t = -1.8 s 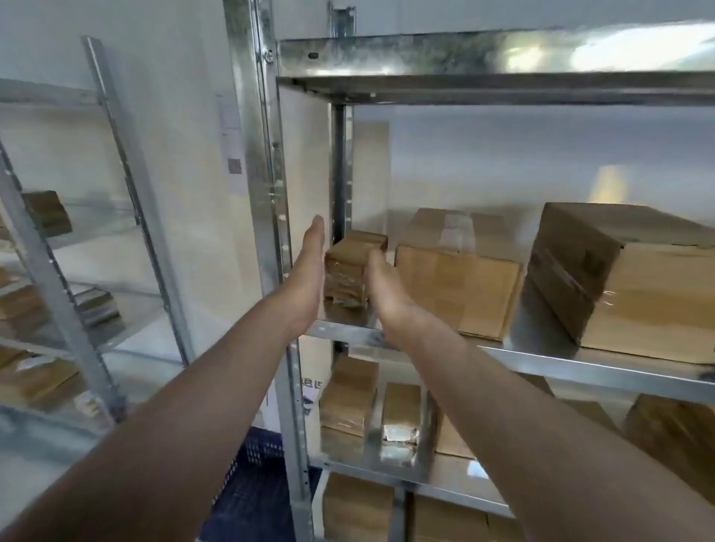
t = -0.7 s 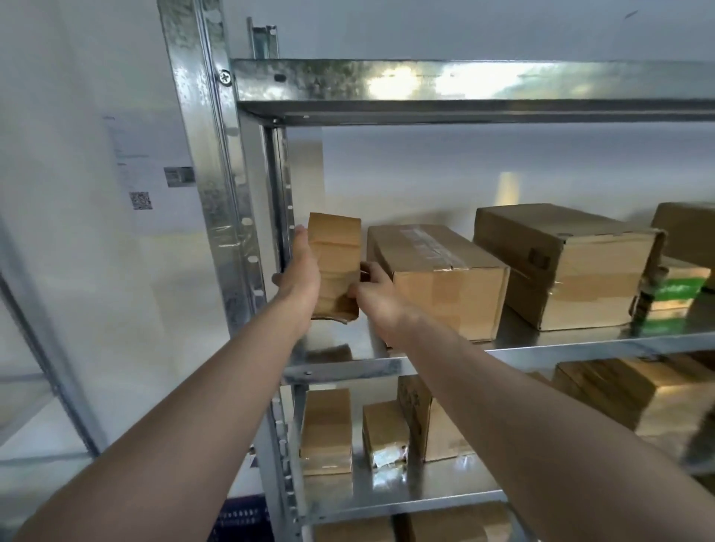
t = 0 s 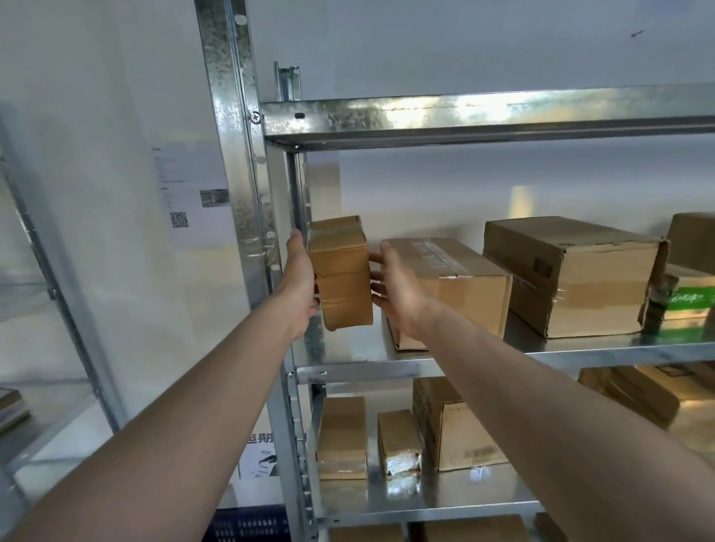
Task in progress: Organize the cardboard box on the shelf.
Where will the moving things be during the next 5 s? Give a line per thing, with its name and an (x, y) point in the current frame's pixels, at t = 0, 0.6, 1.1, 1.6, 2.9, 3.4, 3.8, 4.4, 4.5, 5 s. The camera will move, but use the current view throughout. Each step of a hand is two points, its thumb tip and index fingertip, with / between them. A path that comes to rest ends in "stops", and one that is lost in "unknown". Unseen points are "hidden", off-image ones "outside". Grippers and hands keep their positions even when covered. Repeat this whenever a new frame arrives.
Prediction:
small brown box with handwritten label: (341, 273) (344, 265) (344, 259) (338, 252) (342, 277) stops
large cardboard box with split 7786 label: (449, 291) (449, 291) (449, 291) (449, 291) (449, 291) (449, 292) (451, 272) (483, 261) (490, 263) (519, 289)
left hand: (295, 228)/(331, 262) (297, 222)/(333, 251) (303, 216)/(342, 247) (301, 229)/(336, 245) (372, 190)/(363, 194) (394, 239)/(397, 265) (394, 227)/(406, 258) (413, 237)/(430, 256) (417, 238)/(434, 261) (438, 244)/(443, 261)
right hand: (382, 245)/(361, 257) (384, 242)/(362, 261) (366, 245)/(368, 255) (359, 279)/(353, 256) (422, 215)/(428, 203) (487, 264)/(482, 273) (488, 266)/(492, 259) (545, 252)/(530, 254) (549, 254)/(536, 256) (616, 270)/(568, 281)

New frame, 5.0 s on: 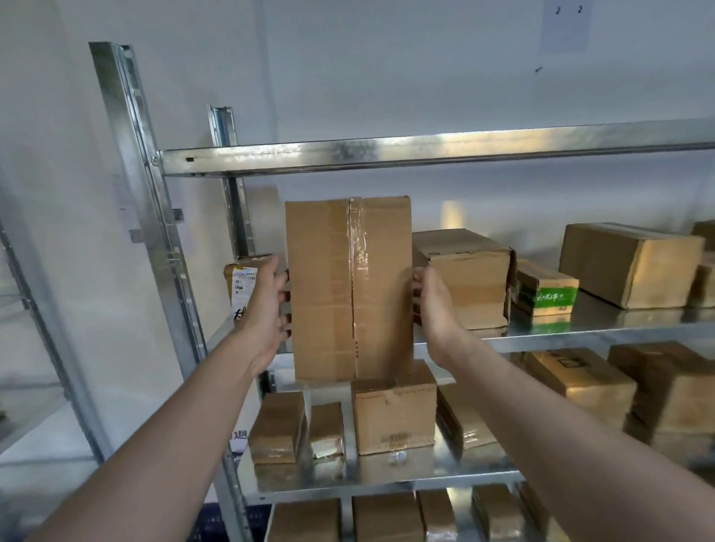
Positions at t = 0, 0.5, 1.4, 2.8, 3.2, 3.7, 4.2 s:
large cardboard box with split 7786 label: (351, 291) (369, 283) (394, 269) (385, 266) (372, 263) (350, 254) (341, 268)
left hand: (273, 256)/(301, 269) (257, 263)/(306, 290) (260, 261)/(310, 284) (288, 248)/(303, 267) (297, 248)/(297, 259) (289, 237)/(302, 247) (290, 256)/(305, 264)
right hand: (421, 275)/(397, 284) (463, 260)/(426, 281) (480, 276)/(452, 285) (463, 268)/(445, 259) (435, 269)/(422, 259) (391, 251)/(382, 265) (376, 264)/(375, 271)

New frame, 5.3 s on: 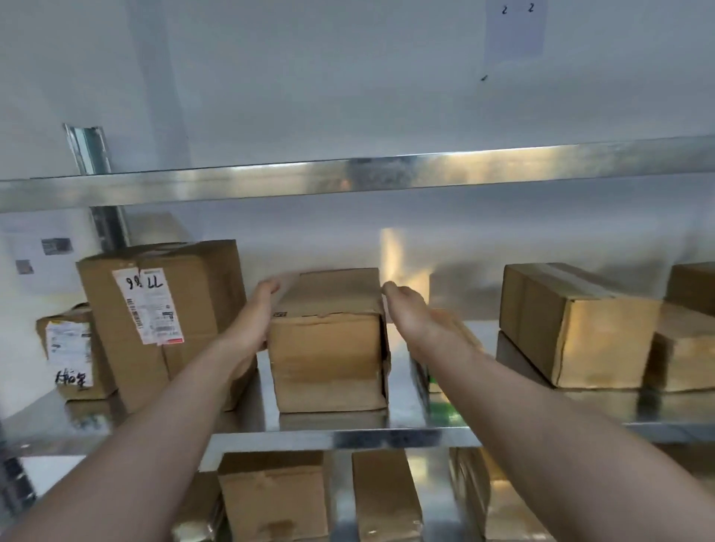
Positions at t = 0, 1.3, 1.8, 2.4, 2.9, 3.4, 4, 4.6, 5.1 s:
large cardboard box marked 5 with blue and white label: (330, 340) (327, 377) (338, 403) (347, 345) (346, 380) (352, 392) (343, 355) (341, 322) (327, 329)
left hand: (270, 275)/(288, 282) (159, 379)/(224, 392) (138, 400)/(248, 413) (138, 389)/(235, 392) (147, 401)/(242, 416) (173, 390)/(251, 399) (187, 388)/(248, 391) (248, 354)/(261, 343) (265, 341)/(268, 338)
right hand: (387, 284)/(383, 299) (438, 388)/(403, 395) (493, 397)/(444, 428) (520, 368)/(456, 379) (499, 371)/(452, 375) (498, 344)/(442, 369) (462, 384)/(428, 391) (451, 364)/(424, 356) (424, 332)/(380, 337)

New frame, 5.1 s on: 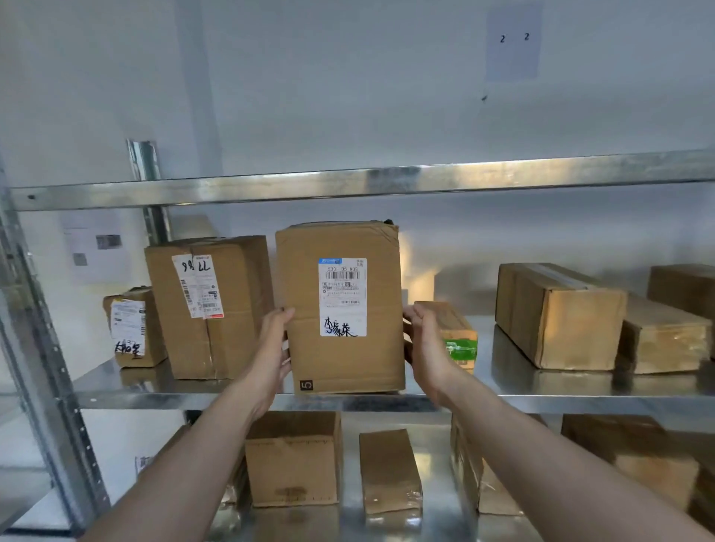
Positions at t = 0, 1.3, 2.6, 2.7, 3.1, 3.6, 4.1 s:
large cardboard box marked 5 with blue and white label: (341, 307) (320, 301) stops
small box with green tape: (450, 336) (450, 336) (480, 320) (486, 327) (505, 317) (516, 294) (513, 305)
left hand: (295, 306)/(294, 309) (402, 294)/(411, 320) (449, 302)/(457, 317) (456, 306)/(469, 317) (463, 291)/(471, 301) (465, 274)/(477, 287) (462, 281)/(485, 308)
right hand: (418, 308)/(384, 312) (481, 277)/(463, 283) (520, 313)/(507, 325) (531, 315)/(517, 328) (566, 303)/(544, 307) (588, 287)/(562, 282) (586, 299)/(559, 300)

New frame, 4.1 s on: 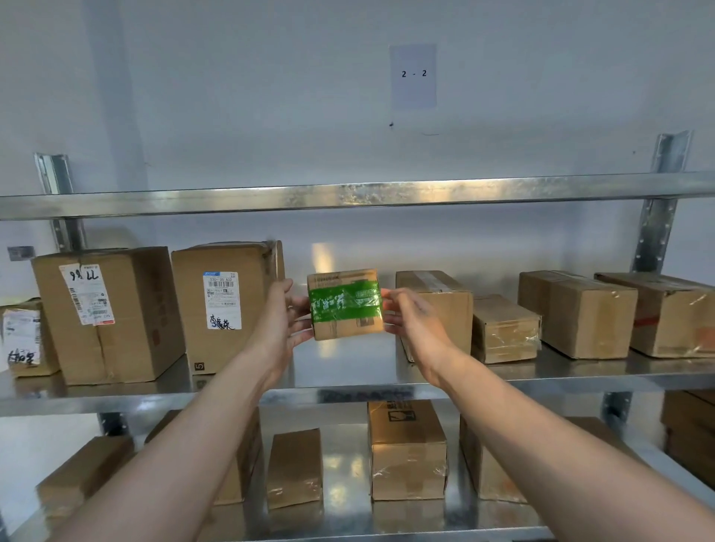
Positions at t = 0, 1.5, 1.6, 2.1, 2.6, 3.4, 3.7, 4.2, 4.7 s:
small box with green tape: (345, 304) (340, 319) (337, 316) stops
medium oblong taped box with 7786 label: (438, 311) (438, 311) (438, 311) (438, 311) (438, 311) (438, 311) (439, 307) (487, 335) (509, 339)
left hand: (292, 284)/(307, 306) (317, 317)/(327, 321) (314, 319)/(326, 322) (313, 325)/(324, 329) (379, 275)/(385, 299) (393, 275)/(399, 298) (400, 270)/(418, 289) (437, 306)/(456, 328) (459, 316)/(474, 338)
right hand: (397, 298)/(378, 299) (364, 335)/(362, 315) (359, 331)/(357, 314) (351, 328)/(363, 316) (426, 291)/(424, 274) (462, 268)/(456, 283) (465, 268)/(454, 283) (515, 305)/(509, 314) (550, 322)/(532, 311)

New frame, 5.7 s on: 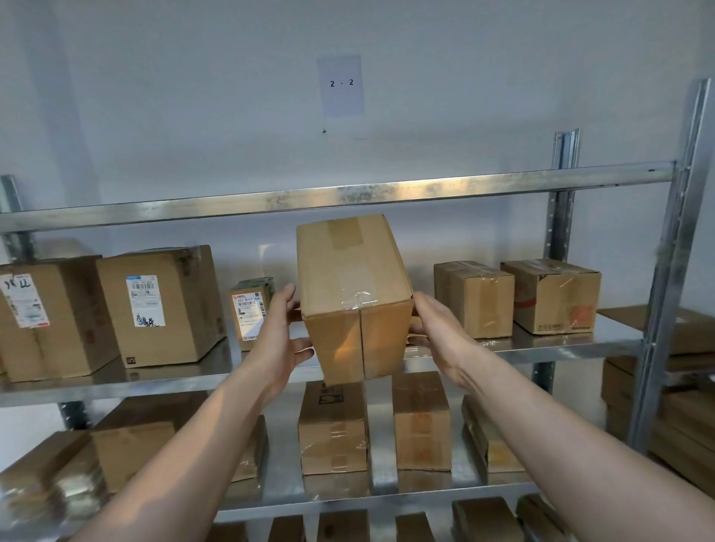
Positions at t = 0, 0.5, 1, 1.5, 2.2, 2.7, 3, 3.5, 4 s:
medium oblong taped box with 7786 label: (354, 298) (345, 316) (332, 320) (339, 296) (337, 298) (323, 298) stops
left hand: (291, 285)/(316, 296) (279, 291)/(312, 317) (266, 300)/(305, 299) (285, 293)/(308, 305) (295, 291)/(307, 297) (285, 294)/(296, 293) (282, 294)/(285, 286) (364, 268)/(380, 266) (390, 289)/(408, 296)
right hand: (403, 288)/(391, 302) (397, 301)/(382, 301) (394, 292)/(375, 301) (379, 302)/(372, 295) (363, 306)/(359, 291) (331, 298)/(341, 287) (332, 298)/(346, 284) (405, 278)/(402, 271) (428, 301)/(419, 309)

